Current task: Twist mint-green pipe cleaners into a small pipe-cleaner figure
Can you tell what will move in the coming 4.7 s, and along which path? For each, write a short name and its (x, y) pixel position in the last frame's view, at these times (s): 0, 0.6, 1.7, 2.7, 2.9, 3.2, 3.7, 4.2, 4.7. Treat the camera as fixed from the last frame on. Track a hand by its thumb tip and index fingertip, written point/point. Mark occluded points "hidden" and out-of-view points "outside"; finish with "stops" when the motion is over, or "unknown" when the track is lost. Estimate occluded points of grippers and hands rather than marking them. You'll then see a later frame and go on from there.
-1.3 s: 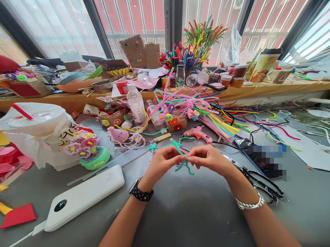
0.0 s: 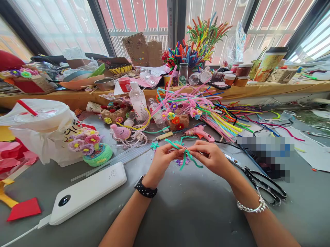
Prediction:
mint-green twisted pipe-cleaner figure: (185, 152) (185, 152) (185, 151) (184, 153) (179, 147) (177, 145) (182, 154) (187, 160) (187, 159)
left hand: (186, 150)/(186, 150) (186, 150)/(186, 151) (186, 149)/(186, 151) (189, 153)/(186, 154) (180, 144)/(178, 146) (175, 142)/(174, 143) (181, 149)/(180, 154) (188, 159)/(188, 161) (192, 160)/(187, 160)
right hand: (190, 153)/(184, 154) (189, 154)/(185, 155) (187, 153)/(186, 155) (186, 155)/(186, 156) (189, 149)/(190, 139) (183, 153)/(182, 160) (183, 160)/(185, 165) (191, 150)/(193, 157) (190, 148)/(191, 152)

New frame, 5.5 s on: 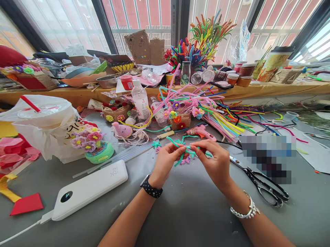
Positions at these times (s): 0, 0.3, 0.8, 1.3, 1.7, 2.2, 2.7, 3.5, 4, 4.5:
left hand: (188, 147)/(186, 149) (182, 143)/(181, 143) (183, 143)/(183, 145) (185, 145)/(187, 142) (184, 145)/(184, 144) (183, 144)/(182, 143) (185, 148)/(184, 142) (188, 149)/(187, 147) stops
right hand: (194, 148)/(190, 147) (190, 149)/(193, 137) (188, 148)/(188, 147) (191, 145)/(188, 142) (191, 146)/(188, 146) (189, 150)/(184, 147) (192, 148)/(189, 150) (188, 156)/(183, 159) (188, 153)/(190, 164) (186, 153)/(188, 164)

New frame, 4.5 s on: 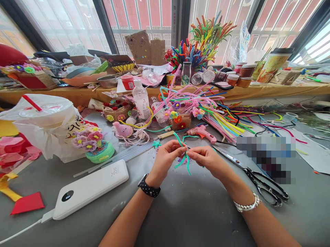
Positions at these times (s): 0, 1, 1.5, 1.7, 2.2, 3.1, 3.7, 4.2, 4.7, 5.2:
mint-green twisted pipe-cleaner figure: (186, 153) (192, 145) (191, 145) (191, 145) (191, 146) (190, 147) (188, 152) (188, 150) (181, 141) (182, 143)
left hand: (188, 147)/(186, 148) (193, 154)/(189, 143) (191, 154)/(189, 144) (191, 154)/(188, 144) (189, 153)/(188, 145) (189, 154)/(188, 147) (188, 154)/(190, 156) (193, 158)/(190, 152) (178, 142)/(177, 142) (181, 143)/(183, 139)
right hand: (187, 153)/(189, 164) (195, 142)/(191, 144) (193, 144)/(191, 148) (193, 144)/(191, 149) (193, 145)/(191, 151) (191, 146)/(191, 151) (192, 153)/(196, 163) (190, 150)/(192, 158) (196, 139)/(188, 142) (184, 152)/(185, 155)

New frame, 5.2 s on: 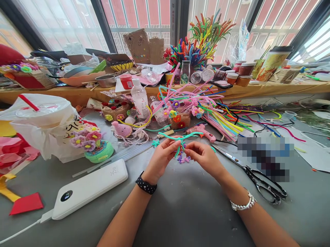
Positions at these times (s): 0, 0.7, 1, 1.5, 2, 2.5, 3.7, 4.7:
mint-green twisted pipe-cleaner figure: (181, 142) (180, 144) (182, 144) (182, 144) (182, 142) (182, 144) (184, 149) (185, 148)
left hand: (180, 142)/(182, 138) (179, 142)/(178, 141) (183, 144)/(182, 144) (181, 143)/(179, 142) (178, 139)/(183, 140) (179, 141)/(181, 140) (186, 145)/(184, 152) (186, 145)/(187, 149)
right hand: (183, 151)/(184, 154) (183, 153)/(183, 162) (181, 153)/(180, 153) (180, 154)/(177, 165) (183, 153)/(183, 165) (183, 154)/(185, 158) (188, 153)/(187, 156) (188, 150)/(183, 148)

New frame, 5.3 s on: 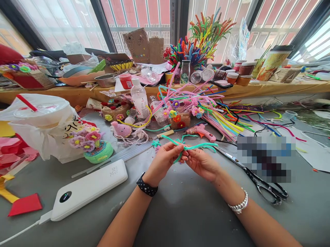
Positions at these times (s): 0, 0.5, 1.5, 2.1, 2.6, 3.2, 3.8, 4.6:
left hand: (186, 146)/(186, 149) (189, 148)/(187, 152) (191, 153)/(190, 159) (191, 153)/(190, 157) (184, 145)/(182, 148) (185, 145)/(186, 152) (184, 144)/(184, 154) (187, 150)/(187, 143)
right hand: (188, 150)/(184, 150) (189, 147)/(190, 145) (188, 148)/(193, 144) (189, 147)/(192, 143) (195, 138)/(194, 138) (186, 148)/(184, 144) (188, 149)/(183, 150) (190, 146)/(185, 147)

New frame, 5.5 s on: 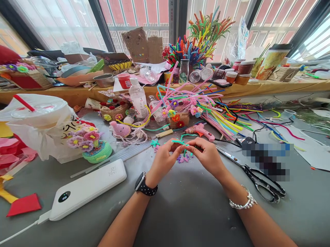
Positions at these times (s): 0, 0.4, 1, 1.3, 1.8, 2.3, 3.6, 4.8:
left hand: (186, 147)/(185, 148) (191, 154)/(185, 146) (186, 150)/(181, 144) (181, 151)/(176, 147) (186, 149)/(185, 148) (181, 150)/(183, 153) (182, 150)/(184, 149) (184, 155)/(188, 154)
right hand: (186, 146)/(183, 148) (188, 145)/(186, 149) (189, 143)/(188, 150) (187, 144)/(186, 149) (190, 141)/(190, 146) (190, 143)/(190, 149) (191, 146)/(187, 147) (189, 148)/(184, 148)

